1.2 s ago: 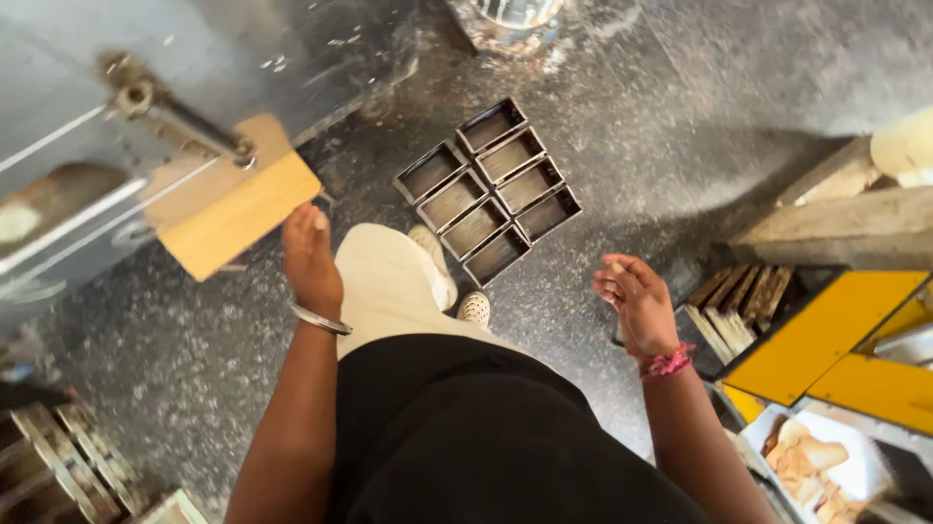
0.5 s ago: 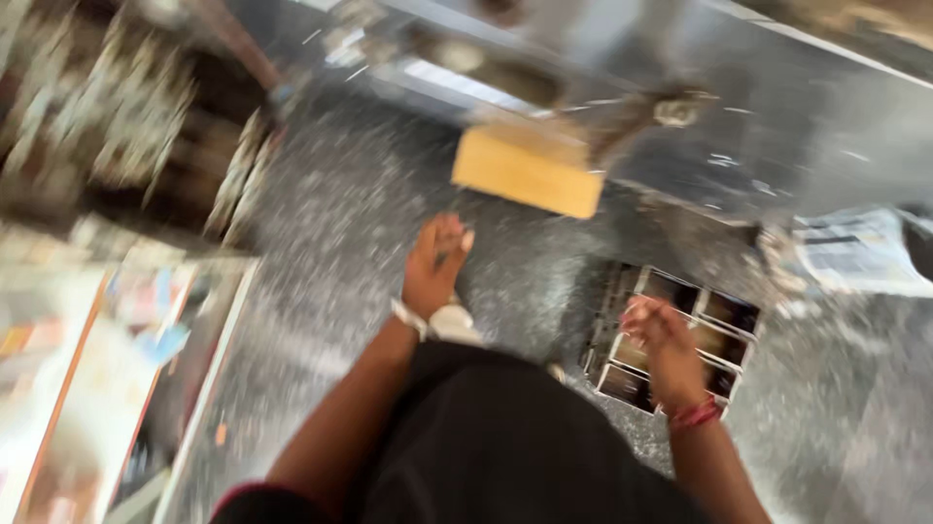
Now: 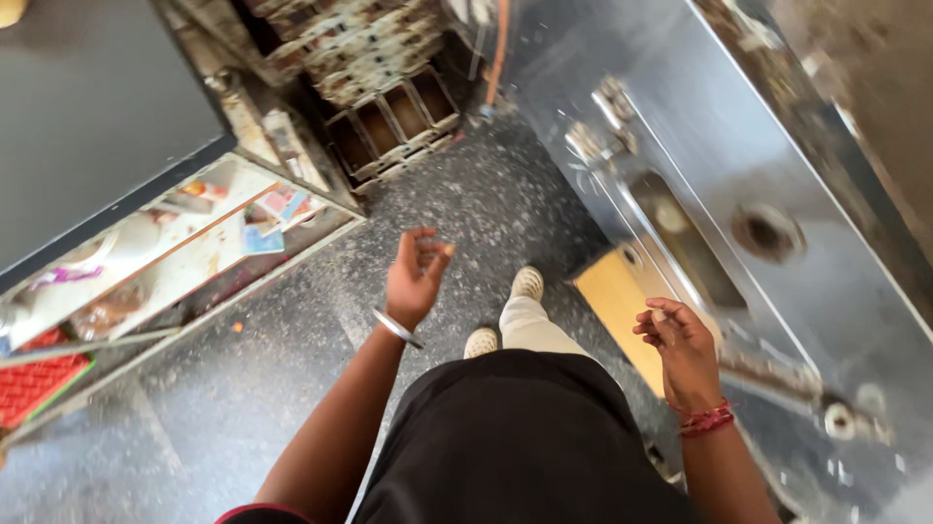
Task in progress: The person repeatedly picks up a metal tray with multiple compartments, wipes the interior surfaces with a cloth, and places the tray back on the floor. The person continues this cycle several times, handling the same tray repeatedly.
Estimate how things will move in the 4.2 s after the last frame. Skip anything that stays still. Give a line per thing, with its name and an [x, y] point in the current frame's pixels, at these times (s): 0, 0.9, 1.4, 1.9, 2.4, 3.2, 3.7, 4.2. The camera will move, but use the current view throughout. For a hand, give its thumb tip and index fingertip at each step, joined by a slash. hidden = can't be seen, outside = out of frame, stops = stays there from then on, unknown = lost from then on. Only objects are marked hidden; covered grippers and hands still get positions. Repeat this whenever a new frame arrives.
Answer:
four-compartment metal loaf tray: [391, 127] [391, 127] [390, 127] [415, 132] outside outside outside hidden
left hand: [452, 246]/[432, 227] [405, 186]/[389, 165] [406, 133]/[409, 131] [412, 102]/[409, 104] outside outside outside unknown
right hand: [654, 308]/[645, 297] [510, 144]/[506, 148] [520, 195]/[513, 209] [490, 166]/[487, 177] [642, 200]/[631, 184] [894, 387]/[874, 365] [913, 397]/[895, 374] outside

